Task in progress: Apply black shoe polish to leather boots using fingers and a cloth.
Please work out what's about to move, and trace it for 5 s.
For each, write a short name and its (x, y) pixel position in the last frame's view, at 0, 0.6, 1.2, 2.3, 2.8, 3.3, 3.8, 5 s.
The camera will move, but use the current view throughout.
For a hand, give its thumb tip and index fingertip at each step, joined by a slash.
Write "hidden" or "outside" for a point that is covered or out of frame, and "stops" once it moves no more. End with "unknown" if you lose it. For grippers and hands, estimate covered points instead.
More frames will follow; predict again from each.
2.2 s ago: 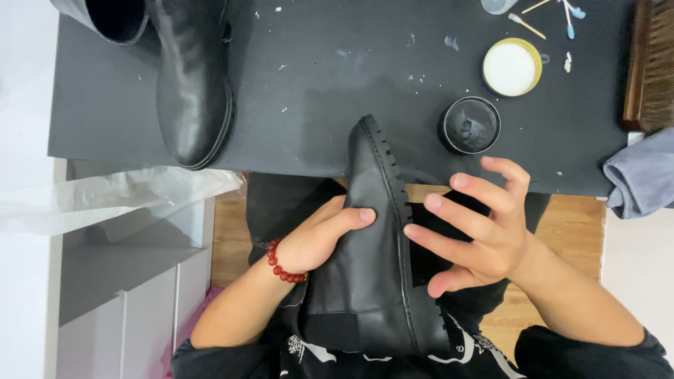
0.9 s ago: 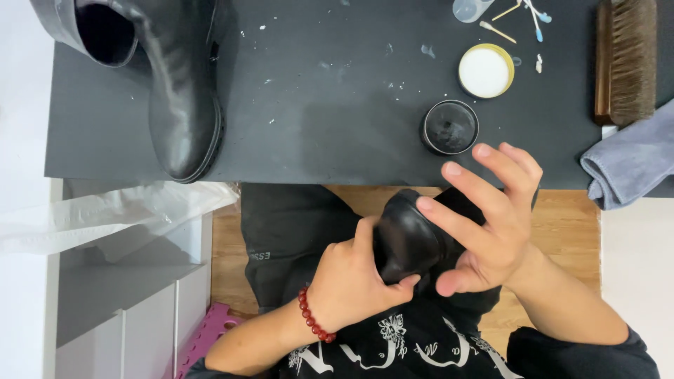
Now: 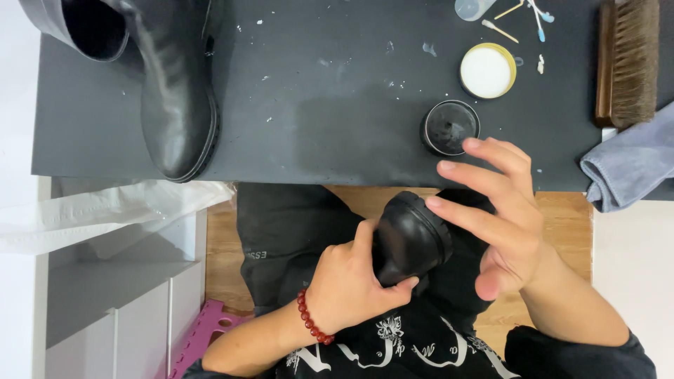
black leather ankle boot: (411, 251) (391, 246) (359, 238) (343, 231) (331, 224) (314, 204) (319, 198) (346, 198)
left hand: (411, 282)/(380, 222) (394, 268)/(368, 214) (360, 222)/(360, 182) (337, 199)/(351, 171) (315, 185)/(332, 156) (255, 143)/(299, 136) (259, 162)/(290, 143) (263, 119)/(360, 105)
right hand: (489, 294)/(432, 199) (440, 304)/(416, 222) (411, 293)/(396, 221) (462, 322)/(389, 257) (442, 317)/(390, 238) (494, 198)/(487, 203) (419, 264)/(418, 200) (481, 269)/(473, 195)

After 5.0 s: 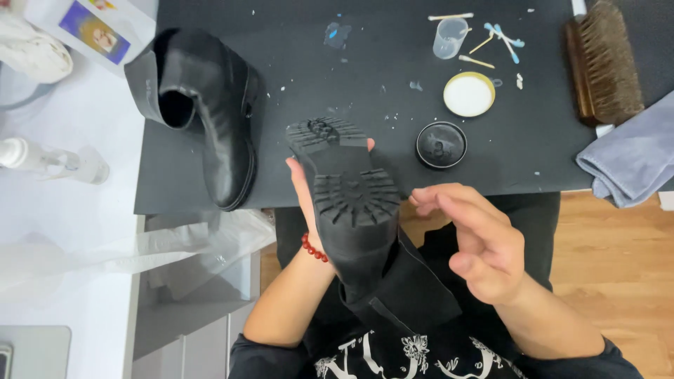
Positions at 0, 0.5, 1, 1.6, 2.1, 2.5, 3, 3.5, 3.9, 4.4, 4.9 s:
black leather ankle boot: (356, 216) (370, 197) (375, 186) (354, 191) (350, 190) (340, 207) (268, 173) (291, 160) (288, 151) (268, 143) (247, 73)
left hand: (285, 158)/(359, 140) (312, 136)/(394, 126) (289, 160)/(334, 133) (338, 203)/(327, 174) (341, 196)/(328, 175) (350, 212)/(335, 186) (326, 211)/(288, 154) (351, 189)/(384, 196) (345, 181)/(380, 184) (341, 183)/(367, 185) (318, 120)/(345, 114)
right hand: (459, 257)/(442, 194) (436, 286)/(425, 220) (442, 240)/(462, 174) (437, 214)/(454, 163) (451, 204)/(457, 162) (455, 200)/(448, 180) (436, 214)/(411, 163) (411, 258)/(398, 133) (395, 264)/(406, 150) (375, 259)/(375, 234) (410, 239)/(411, 206)

